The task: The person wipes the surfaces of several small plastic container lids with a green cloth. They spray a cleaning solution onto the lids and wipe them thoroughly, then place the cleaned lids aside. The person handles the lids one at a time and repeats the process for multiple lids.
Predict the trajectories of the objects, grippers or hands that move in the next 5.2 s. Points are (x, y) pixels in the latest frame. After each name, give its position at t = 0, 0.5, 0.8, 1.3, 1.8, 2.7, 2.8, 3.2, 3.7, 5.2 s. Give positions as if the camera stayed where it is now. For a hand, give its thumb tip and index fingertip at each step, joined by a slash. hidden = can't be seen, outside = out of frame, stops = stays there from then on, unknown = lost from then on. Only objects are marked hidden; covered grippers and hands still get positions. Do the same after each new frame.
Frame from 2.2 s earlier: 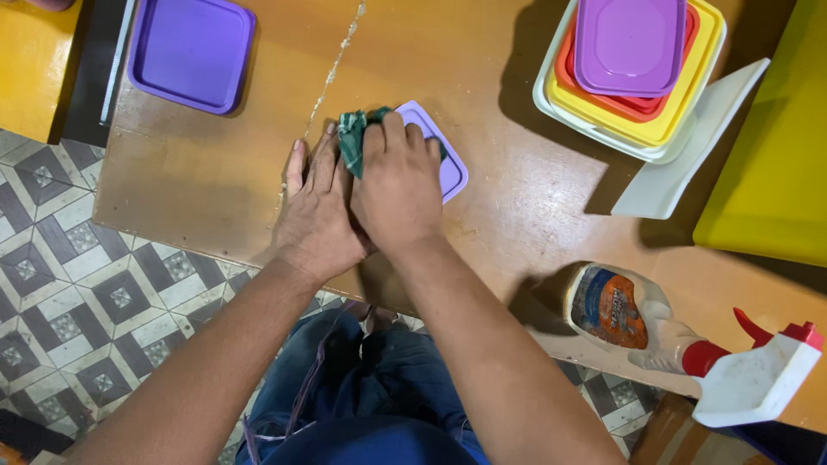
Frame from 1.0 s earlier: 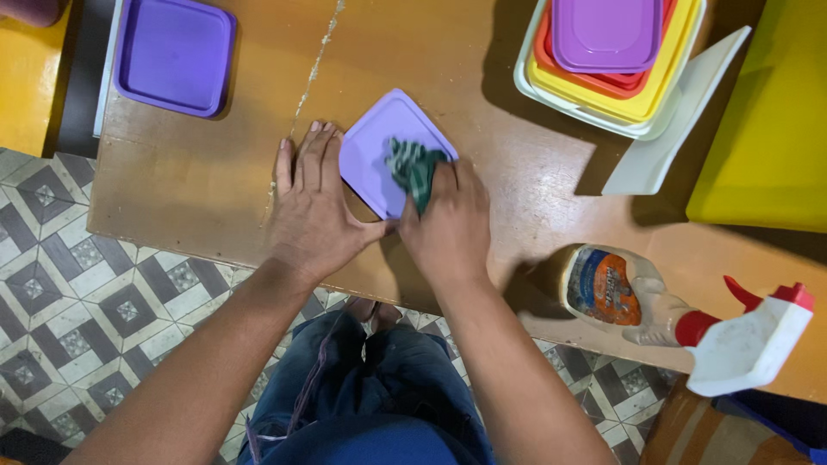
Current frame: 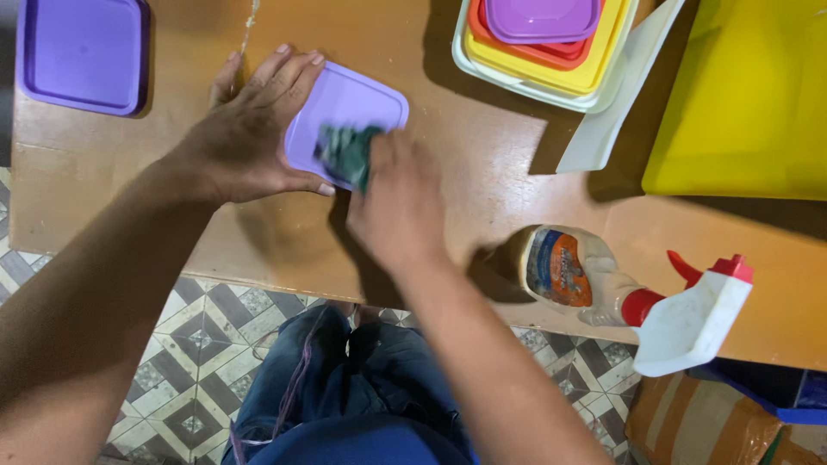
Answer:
light lavender square lid: (346, 125) (338, 117) (343, 118) (409, 72) (327, 128) (327, 105) (329, 114) (325, 137) (324, 131) (313, 128)
green checked cloth: (349, 154) (365, 116) (367, 133) (402, 120) (341, 171) (353, 125) (354, 145) (320, 170) (326, 153) (325, 92)
left hand: (326, 203)/(315, 62) (338, 193)/(267, 87) (345, 198)/(269, 98) (334, 190)/(280, 110) (302, 158)/(298, 100) (316, 186)/(274, 63) (322, 194)/(271, 78) (310, 216)/(252, 114) (315, 208)/(250, 106) (317, 206)/(247, 100)
right hand: (366, 189)/(377, 146) (386, 156)/(389, 104) (372, 181)/(382, 134) (414, 162)/(423, 123) (364, 209)/(356, 163) (368, 172)/(374, 114) (357, 194)/(371, 142) (325, 215)/(343, 169) (333, 195)/(349, 161) (340, 116)/(345, 101)

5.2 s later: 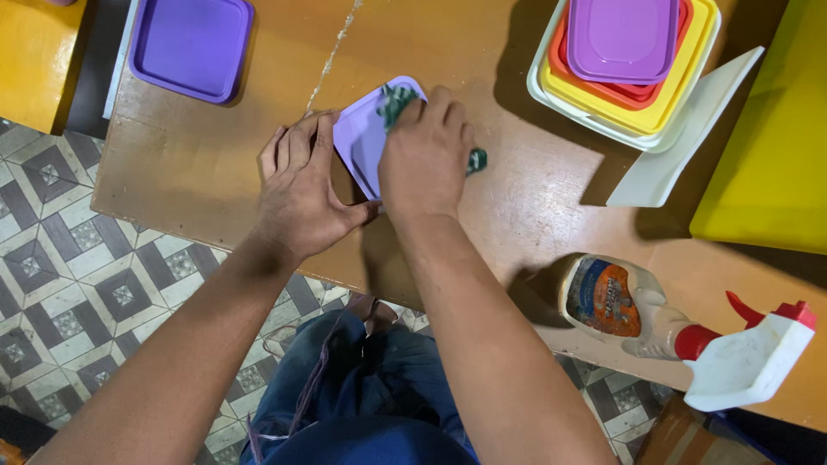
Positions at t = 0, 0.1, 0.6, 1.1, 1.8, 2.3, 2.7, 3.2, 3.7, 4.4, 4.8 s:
light lavender square lid: (384, 139) (376, 139) (398, 140) (376, 144) (397, 142) (405, 140) (393, 141) (369, 152) (411, 134) (401, 146) (401, 159)
green checked cloth: (401, 107) (389, 95) (353, 110) (385, 79) (402, 157) (372, 184) (461, 152) (467, 127) (431, 155) (455, 213) (454, 218)
left hand: (376, 214)/(329, 109) (377, 214)/(332, 110) (386, 212)/(329, 114) (385, 210)/(331, 106) (377, 213)/(338, 113) (374, 201)/(342, 112) (385, 215)/(335, 112) (377, 216)/(332, 113) (373, 200)/(331, 113) (390, 218)/(343, 122) (392, 228)/(365, 144)
right hand: (411, 131)/(417, 117) (401, 122)/(406, 107) (384, 129)/(385, 98) (415, 107)/(423, 86) (415, 186)/(423, 153) (381, 215)/(382, 183) (435, 161)/(441, 142) (397, 108)/(404, 91) (353, 160)/(355, 149) (445, 240)/(460, 207) (422, 247)/(455, 212)

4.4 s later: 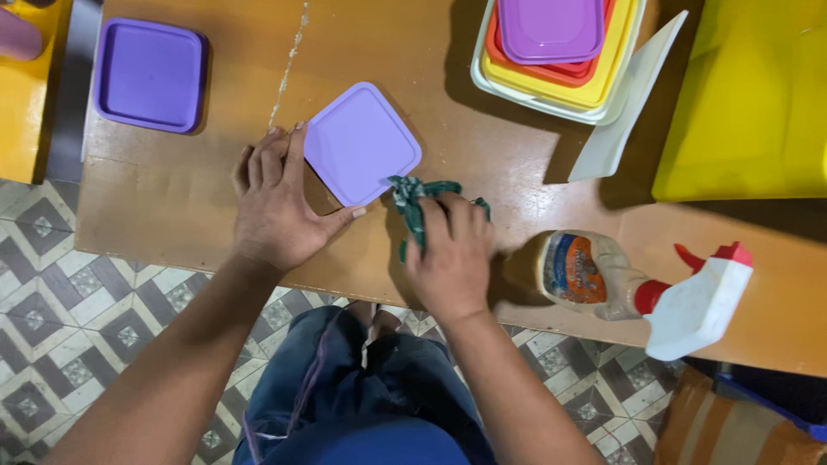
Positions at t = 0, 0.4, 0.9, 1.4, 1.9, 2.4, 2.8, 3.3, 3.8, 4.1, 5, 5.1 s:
light lavender square lid: (360, 143) (361, 156) (356, 168) (347, 137) (362, 157) (367, 170) (362, 174) (370, 160) (372, 170) stops
green checked cloth: (420, 203) (419, 208) (424, 206) (434, 203) (438, 202) (394, 159) (382, 150) (317, 177) (343, 222) (338, 223) (457, 182) (457, 182)
left hand: (359, 216)/(299, 127) (362, 226)/(323, 145) (338, 223)/(315, 169) (316, 131)/(318, 165) (330, 187)/(292, 120) (340, 230)/(318, 112) (338, 235)/(322, 113) (327, 223)/(315, 115) (313, 217)/(322, 113) (320, 167)/(328, 121) stops
right hand: (414, 231)/(424, 196) (393, 240)/(420, 202) (412, 242)/(431, 196) (424, 237)/(445, 192) (425, 231)/(451, 193) (394, 190)/(419, 142) (384, 179)/(397, 149) (333, 213)/(326, 173) (362, 252)/(332, 214) (346, 252)/(334, 215) (447, 207)/(489, 168) (435, 203)/(485, 166)

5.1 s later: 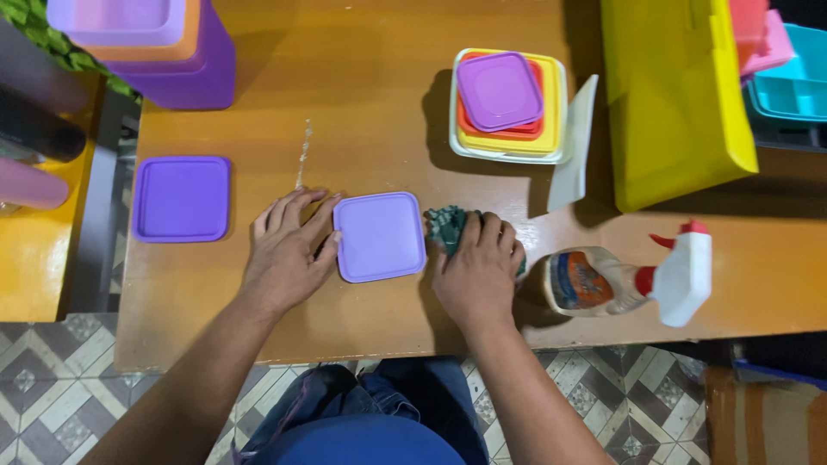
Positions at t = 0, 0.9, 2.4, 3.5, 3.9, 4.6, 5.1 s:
light lavender square lid: (379, 236) (372, 233) (372, 233) (372, 233) (372, 233) (383, 230) (389, 219)
green checked cloth: (455, 230) (470, 248) (470, 248) (470, 248) (455, 242) (357, 219) (386, 180)
spray bottle with white and red trigger: (629, 280) (628, 281) (416, 335) (644, 300) stops
left hand: (338, 238)/(337, 197) (336, 240)/(326, 196) (332, 243)/(318, 197) (315, 245)/(298, 242) (314, 254)/(308, 246) (377, 246)/(343, 202) (381, 205)/(383, 160)
right hand: (440, 251)/(476, 212) (603, 272)/(661, 239) (386, 313)/(394, 291) (586, 320)/(651, 318) (444, 277)/(496, 239) (397, 272)/(423, 225) (395, 262)/(409, 225)

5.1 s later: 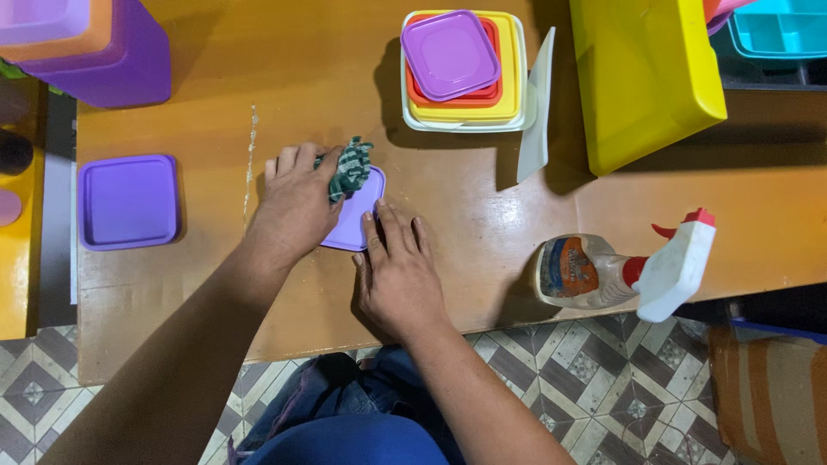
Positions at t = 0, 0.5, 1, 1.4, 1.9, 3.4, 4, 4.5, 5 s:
light lavender square lid: (351, 211) (329, 216) (330, 225) (341, 209) (333, 213) (334, 216) (353, 204) (350, 204) (343, 212)
green checked cloth: (346, 169) (252, 172) (336, 196) (287, 201) (301, 247) (338, 173) (290, 192) (300, 216) (326, 250)
left hand: (341, 197)/(338, 149) (261, 160)/(257, 167) (329, 266)/(283, 178) (305, 258)/(257, 169) (306, 272)/(278, 181) (317, 237)/(285, 180) (317, 248)/(262, 178) (297, 255)/(271, 177) (330, 280)/(299, 184)
right hand: (358, 256)/(369, 215) (353, 257)/(368, 218) (345, 231)/(360, 171) (298, 255)/(295, 200) (306, 271)/(306, 238) (357, 199)/(356, 162) (306, 227)/(305, 206) (315, 254)/(309, 221) (352, 276)/(341, 246)

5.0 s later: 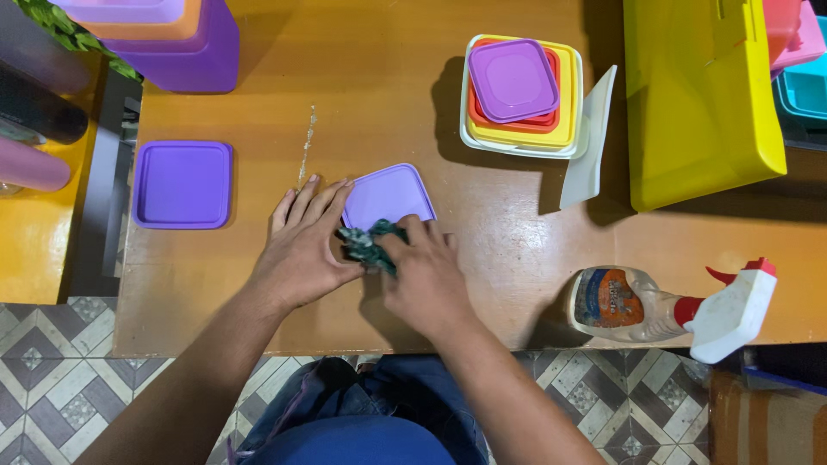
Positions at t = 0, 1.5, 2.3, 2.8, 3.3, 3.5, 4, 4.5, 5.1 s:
light lavender square lid: (388, 209) (367, 210) (386, 206) (385, 206) (383, 204) (389, 203) (379, 207) (390, 204) (363, 213)
green checked cloth: (371, 245) (373, 162) (423, 210) (413, 216) (414, 211) (362, 229) (401, 193) (347, 209) (370, 168)
left hand: (369, 275)/(351, 177) (375, 263)/(333, 173) (385, 265)/(335, 174) (380, 266)/(333, 172) (381, 268)/(331, 172) (367, 265)/(333, 171) (374, 268)/(327, 178) (349, 250)/(331, 168) (376, 272)/(330, 176)
right hand: (393, 274)/(386, 243) (386, 192)/(385, 165) (429, 243)/(430, 213) (413, 255)/(419, 223) (406, 249)/(414, 214) (381, 257)/(379, 229) (402, 228)/(407, 199) (354, 246)/(361, 220) (384, 203)/(381, 181)

